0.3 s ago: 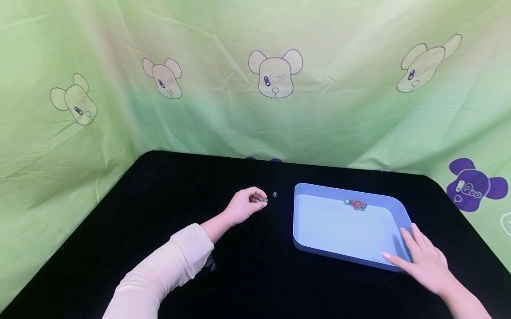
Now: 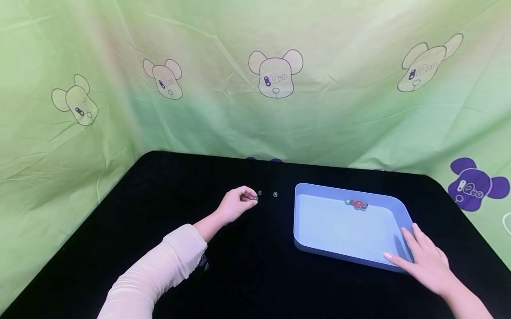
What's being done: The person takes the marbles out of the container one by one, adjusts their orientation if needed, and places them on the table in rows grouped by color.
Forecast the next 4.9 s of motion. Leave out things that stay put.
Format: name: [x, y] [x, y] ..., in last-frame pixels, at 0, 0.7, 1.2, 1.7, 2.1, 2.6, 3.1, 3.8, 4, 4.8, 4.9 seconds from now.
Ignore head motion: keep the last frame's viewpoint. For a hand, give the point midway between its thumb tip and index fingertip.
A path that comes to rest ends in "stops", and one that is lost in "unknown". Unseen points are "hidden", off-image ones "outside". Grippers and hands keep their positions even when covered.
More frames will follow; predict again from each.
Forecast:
green glass marble: [255, 198] [244, 197] [239, 193] [231, 190] stops
left hand: [270, 200] [259, 197] [252, 194] [245, 191] [243, 189] [242, 187] [242, 188] [243, 188] [243, 188] [238, 188] [238, 188]

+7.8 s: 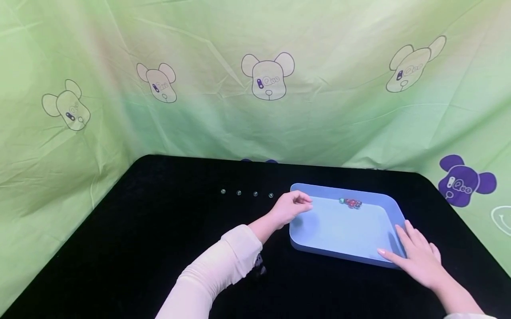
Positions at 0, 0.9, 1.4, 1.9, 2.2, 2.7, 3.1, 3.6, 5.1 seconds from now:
left hand: [326, 204] [337, 202] [346, 199] [353, 198] stops

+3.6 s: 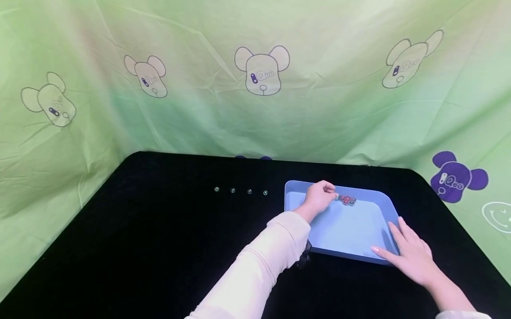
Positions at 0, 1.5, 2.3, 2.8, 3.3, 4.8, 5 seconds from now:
left hand: [349, 193] [349, 195] [351, 197] [352, 198] stops

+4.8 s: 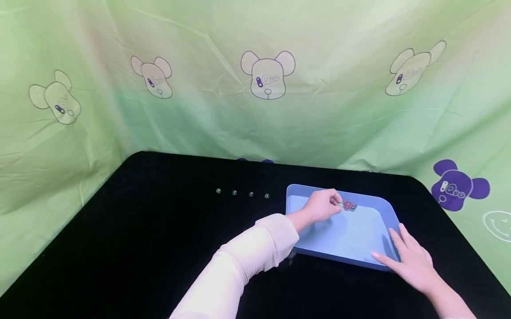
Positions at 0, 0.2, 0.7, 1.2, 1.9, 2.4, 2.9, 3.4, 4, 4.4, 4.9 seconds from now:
green glass marble: [340, 205] [339, 205] [337, 207] [327, 214] [305, 210] [284, 211] [266, 208] [247, 204] [227, 197] [218, 192] [208, 190]
left hand: [354, 206] [353, 206] [351, 210] [340, 214] [319, 212] [297, 212] [280, 210] [261, 204] [241, 197] [231, 193] [223, 190]

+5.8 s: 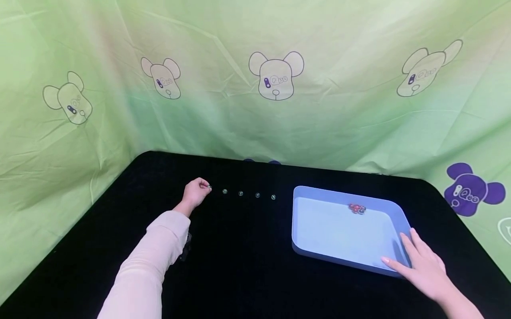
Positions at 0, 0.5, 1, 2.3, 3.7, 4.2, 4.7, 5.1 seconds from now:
left hand: [223, 187] [225, 188] [225, 189] [235, 190] [283, 198] [300, 202] [315, 207] [325, 209]

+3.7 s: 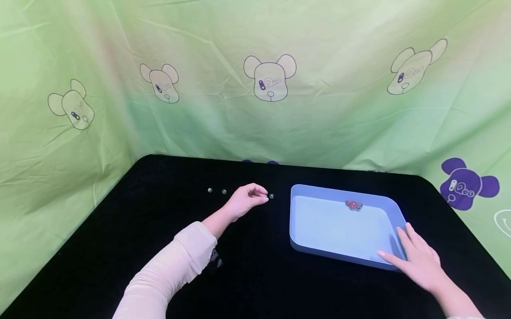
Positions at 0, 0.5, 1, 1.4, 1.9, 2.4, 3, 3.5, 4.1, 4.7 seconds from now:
left hand: [280, 197] [296, 200] [311, 205] [321, 206] [326, 207] [336, 208] [343, 207] [353, 210] [367, 206] [371, 202]

